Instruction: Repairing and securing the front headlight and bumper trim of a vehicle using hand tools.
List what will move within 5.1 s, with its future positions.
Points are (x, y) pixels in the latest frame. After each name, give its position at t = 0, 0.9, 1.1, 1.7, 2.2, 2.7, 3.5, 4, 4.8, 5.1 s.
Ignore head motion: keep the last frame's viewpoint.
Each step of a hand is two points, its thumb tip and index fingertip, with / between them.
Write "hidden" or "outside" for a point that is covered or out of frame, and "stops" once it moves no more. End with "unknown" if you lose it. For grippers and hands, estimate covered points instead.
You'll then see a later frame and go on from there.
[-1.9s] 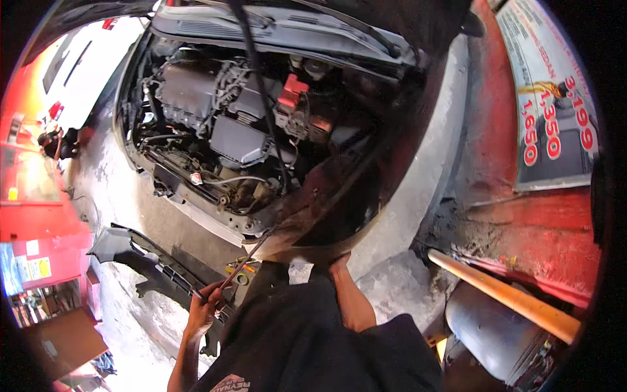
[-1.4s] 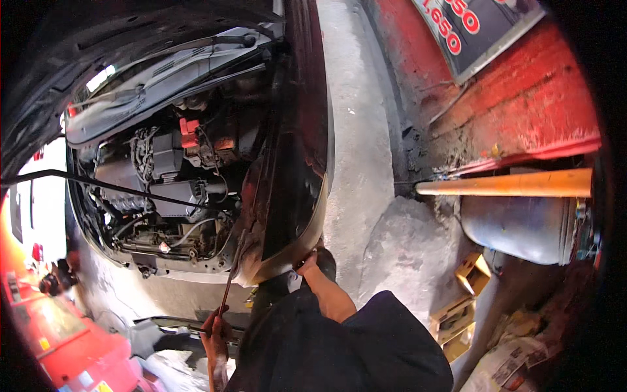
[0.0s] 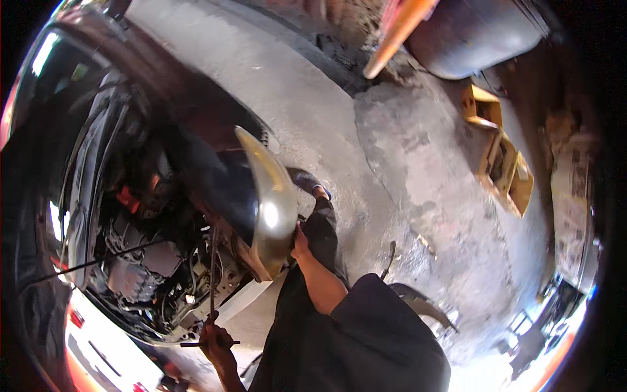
metal T-handle socket wrench: (213, 299) (216, 299) (218, 297) (229, 279) (220, 283) (207, 294) (233, 291) (220, 288) (229, 286) (210, 285)
left hand: (206, 326)/(214, 316) (210, 316)/(221, 306) (215, 305)/(227, 298) (224, 297)/(218, 283) (217, 288)/(209, 275) (232, 289)/(227, 285) (211, 308)/(206, 297) (208, 292)/(227, 291) (184, 300)/(185, 304) (197, 282)/(209, 298)
right hand: (297, 222)/(285, 221) (304, 213)/(304, 214) (306, 211)/(310, 210) (226, 237)/(224, 249) (238, 255)/(236, 243) (188, 288)/(173, 293) (213, 275)/(222, 276) (215, 274)/(215, 272) (232, 274)/(211, 275) (224, 270)/(203, 271)

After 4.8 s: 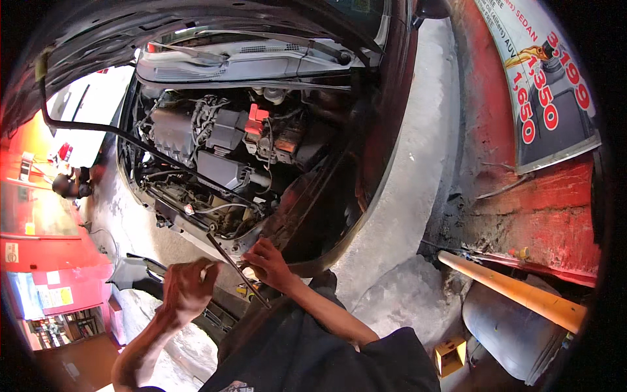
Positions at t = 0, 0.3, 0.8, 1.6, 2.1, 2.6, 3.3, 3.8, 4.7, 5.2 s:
metal T-handle socket wrench: (240, 269) (237, 262) (235, 257) (237, 268) (240, 261) (238, 269) (239, 264) (236, 258) (238, 261) (242, 260)
left hand: (224, 266)/(218, 264) (240, 261)/(230, 272) (238, 262)/(224, 269) (230, 263)/(230, 286) (216, 269)/(217, 251) (231, 257)/(223, 268) (225, 264)/(233, 245) (247, 302)/(249, 298) (228, 287)/(253, 258) (216, 294)/(226, 281)
right hand: (250, 264)/(243, 254) (250, 258)/(243, 246) (250, 255)/(245, 246) (244, 265)/(243, 257) (249, 257)/(245, 253) (248, 261)/(247, 256) (247, 260)/(246, 250) (248, 254)/(242, 238) (246, 236)/(251, 241) (251, 232)/(254, 237)

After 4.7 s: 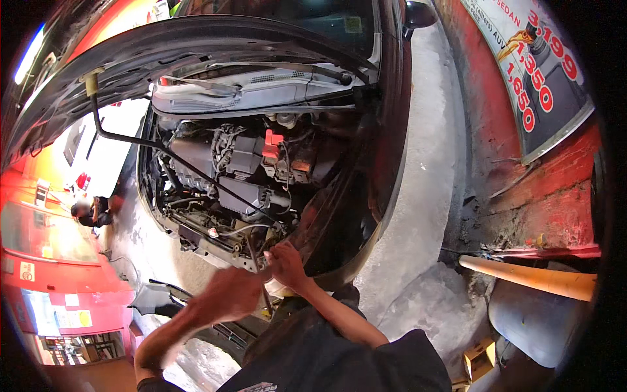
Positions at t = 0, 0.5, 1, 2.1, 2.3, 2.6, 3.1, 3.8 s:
metal T-handle socket wrench: (262, 274) (265, 275) (270, 272) (268, 273) (273, 276) (265, 277) (270, 275) (274, 263)
left hand: (254, 297)/(275, 269) (242, 307)/(251, 295) (237, 265)/(262, 248) (238, 281)/(250, 259) (257, 308)/(273, 293) (250, 289)/(260, 264) (266, 305)/(259, 291) (293, 322)/(295, 314)

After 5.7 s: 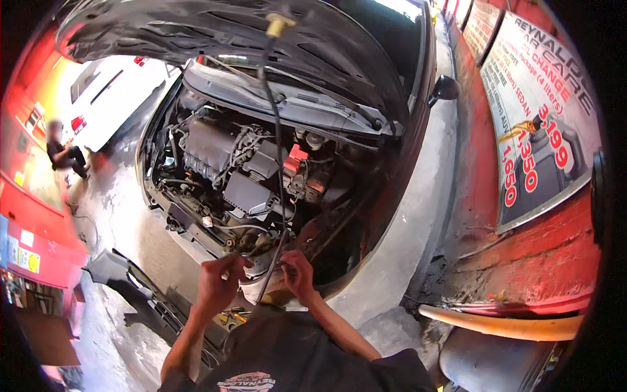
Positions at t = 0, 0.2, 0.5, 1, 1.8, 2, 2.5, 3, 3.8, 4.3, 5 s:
metal T-handle socket wrench: (271, 269) (277, 253) (274, 260) (275, 269) (212, 267) (252, 278) (266, 301) (272, 275) (284, 280) (281, 280) (283, 268)
left hand: (242, 266)/(249, 272) (250, 261)/(249, 255) (297, 264)/(297, 248) (271, 252)/(286, 265) (204, 253)/(226, 274) (245, 259)/(263, 278) (247, 321)/(234, 300) (275, 280)/(280, 266) (282, 279)/(287, 271) (276, 283)/(290, 266) (282, 284)/(281, 276)
right hand: (283, 265)/(283, 261) (291, 260)/(288, 253) (304, 257)/(299, 249) (314, 253)/(315, 246) (342, 254)/(340, 253) (317, 263)/(309, 271) (294, 258)/(288, 267) (297, 256)/(292, 262) (306, 254)/(298, 262) (305, 254)/(297, 262) (326, 238)/(322, 237)

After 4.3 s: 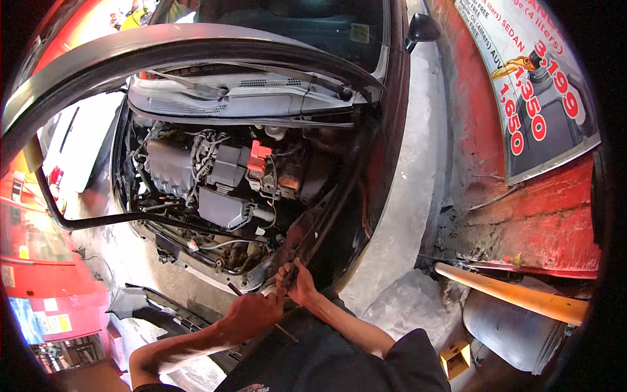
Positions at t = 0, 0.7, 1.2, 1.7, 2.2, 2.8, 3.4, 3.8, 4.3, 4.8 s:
metal T-handle socket wrench: (274, 299) (271, 292) (284, 301) (286, 291) (279, 296) (281, 299) (284, 300) (283, 298) (292, 304) (284, 289)
left hand: (267, 308)/(278, 289) (273, 310)/(271, 300) (284, 308)/(282, 301) (287, 305)/(284, 296) (282, 314)/(280, 301) (290, 302)/(287, 289) (294, 305)/(288, 303) (301, 293)/(291, 298) (312, 294)/(306, 299) (307, 277)/(296, 294)
right hand: (297, 258)/(289, 272) (315, 239)/(311, 237) (290, 187)/(290, 183) (288, 100)/(296, 92) (290, 132)/(297, 133) (281, 296)/(278, 270) (288, 304)/(286, 283) (269, 307)/(247, 308) (277, 310)/(269, 305) (276, 292)/(256, 295)

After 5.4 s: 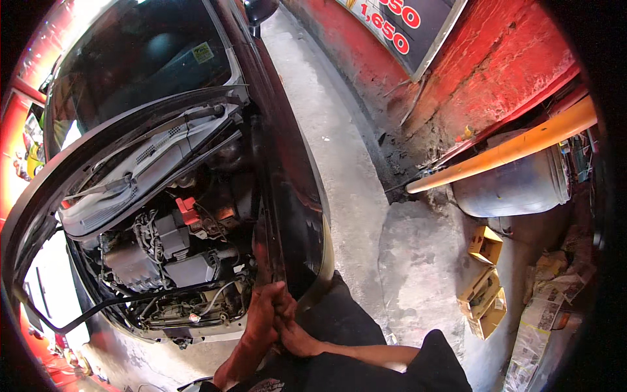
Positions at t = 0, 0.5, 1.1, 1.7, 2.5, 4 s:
metal T-handle socket wrench: (279, 309) (273, 323) (280, 317) (304, 297) (320, 265) (310, 282)
left hand: (279, 285)/(275, 303) (229, 314)/(243, 323) (310, 321)/(300, 304) (293, 275)/(305, 278) (304, 257)/(309, 261) (299, 266)/(304, 271)
right hand: (269, 325)/(263, 312) (284, 330)/(294, 321) (244, 315)/(229, 303) (305, 327)/(299, 321) (330, 287)/(340, 257) (320, 288)/(306, 267)

